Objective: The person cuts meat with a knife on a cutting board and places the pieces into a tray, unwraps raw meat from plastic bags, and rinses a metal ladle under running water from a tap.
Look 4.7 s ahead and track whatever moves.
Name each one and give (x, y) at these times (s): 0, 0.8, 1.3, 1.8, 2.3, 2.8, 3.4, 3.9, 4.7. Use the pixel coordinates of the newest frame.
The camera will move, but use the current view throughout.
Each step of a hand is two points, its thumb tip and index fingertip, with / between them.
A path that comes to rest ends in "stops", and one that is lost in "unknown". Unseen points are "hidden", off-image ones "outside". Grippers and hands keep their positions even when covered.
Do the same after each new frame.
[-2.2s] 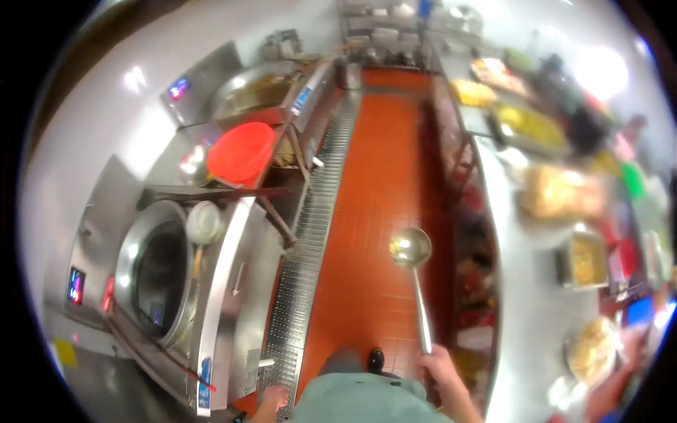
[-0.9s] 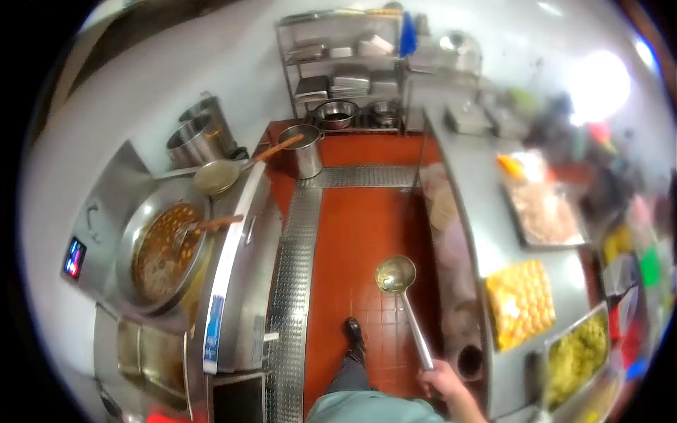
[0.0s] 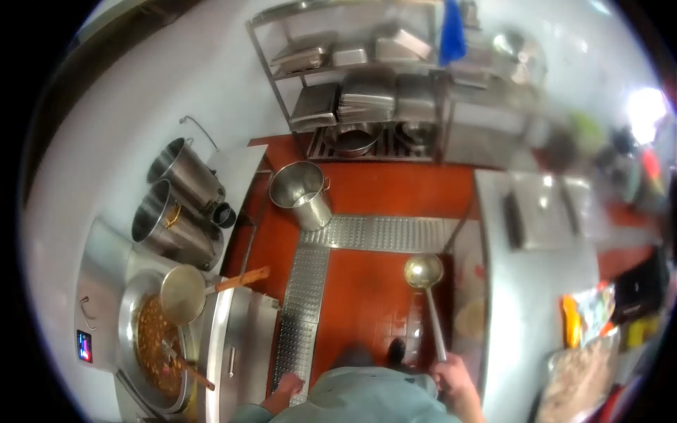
long-handled metal ladle: (426, 282) (455, 128) (500, 131) (532, 136) (570, 149) (600, 170) (625, 188) (631, 185) (638, 194)
left hand: (300, 387)/(295, 388) (355, 144)/(356, 144) unknown
right hand: (434, 369)/(433, 366) (440, 163)/(441, 166) unknown

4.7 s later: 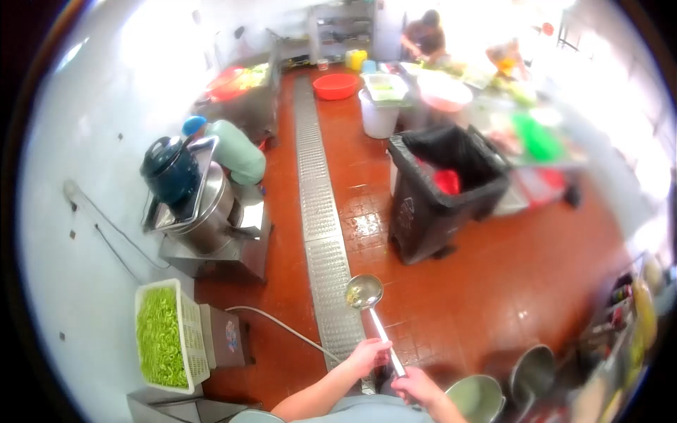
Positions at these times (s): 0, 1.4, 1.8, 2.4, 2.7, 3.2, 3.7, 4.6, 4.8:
long-handled metal ladle: (368, 302) (368, 181) (341, 148) (325, 125) (328, 111) (320, 104) (294, 92) (259, 88) (256, 89)
left hand: (390, 342)/(388, 344) (327, 222)/(329, 225) (294, 269)/(294, 270) (303, 228)/(305, 230) (285, 188)/(287, 190) (279, 172)/(280, 172) (294, 158)/(295, 160) (276, 137)/(277, 141) (286, 129)/(287, 133)
right hand: (392, 384)/(395, 385) (393, 224)/(395, 224) (366, 174)/(368, 175) (344, 134)/(346, 133) (340, 113)/(341, 114) (329, 105)/(331, 106) (306, 94)/(308, 93) (274, 81)/(274, 81) (272, 83)/(272, 82)

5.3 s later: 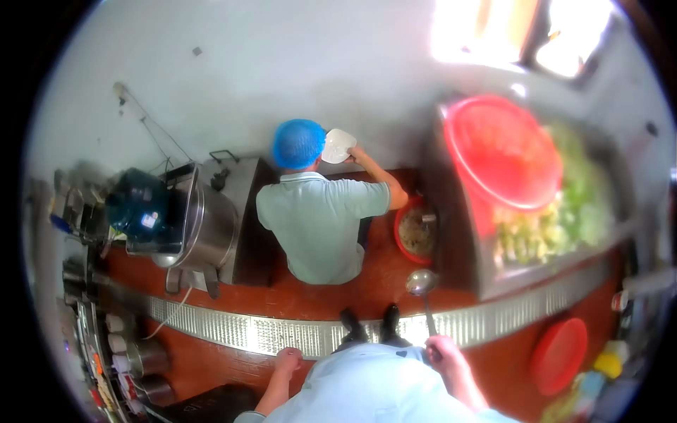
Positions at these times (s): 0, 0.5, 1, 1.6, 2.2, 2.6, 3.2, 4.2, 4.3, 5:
long-handled metal ladle: (422, 290) (412, 293) (411, 299) (414, 304) (415, 295) (422, 282) (420, 244) (313, 157) (306, 151) (340, 121)
left hand: (300, 353)/(300, 352) (304, 367)/(309, 370) (309, 364)/(310, 365) (306, 370)/(307, 369) (302, 373)/(304, 375) (304, 386)/(306, 390) (320, 389)/(322, 392) (331, 330)/(334, 332) (315, 321)/(318, 321) (290, 287)/(292, 288)
right hand: (428, 341)/(429, 344) (432, 337)/(431, 339) (411, 317)/(410, 320) (434, 339)/(432, 343) (427, 350)/(429, 351) (432, 331)/(434, 335) (429, 304)/(429, 305) (343, 182)/(348, 184) (333, 171)/(338, 173) (347, 142)/(348, 142)

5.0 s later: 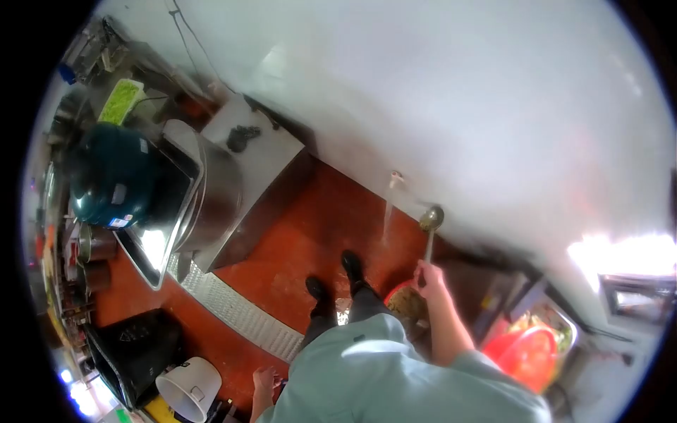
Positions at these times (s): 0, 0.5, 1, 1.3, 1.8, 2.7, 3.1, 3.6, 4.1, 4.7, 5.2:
long-handled metal ladle: (432, 224) (386, 220) (391, 219) (380, 223) (374, 215) (387, 217) (383, 223) (384, 215) (392, 201) (407, 197) (367, 210)
left hand: (271, 366)/(273, 367) (273, 376)/(272, 374) (275, 371)/(275, 372) (271, 375)/(270, 372) (269, 379)/(267, 377) (270, 378)/(266, 374) (265, 377)/(266, 377) (271, 382)/(270, 381) (278, 374)/(280, 373) (279, 382)/(280, 382) (276, 391)/(278, 390)
right hand: (419, 261)/(420, 266) (386, 229)/(388, 232) (377, 239)/(379, 240) (378, 242)/(378, 244) (393, 255)/(397, 252) (389, 257)/(390, 259) (391, 235)/(391, 238) (401, 268)/(406, 259) (409, 289)/(410, 282) (409, 271)/(409, 268) (382, 285)/(380, 283)

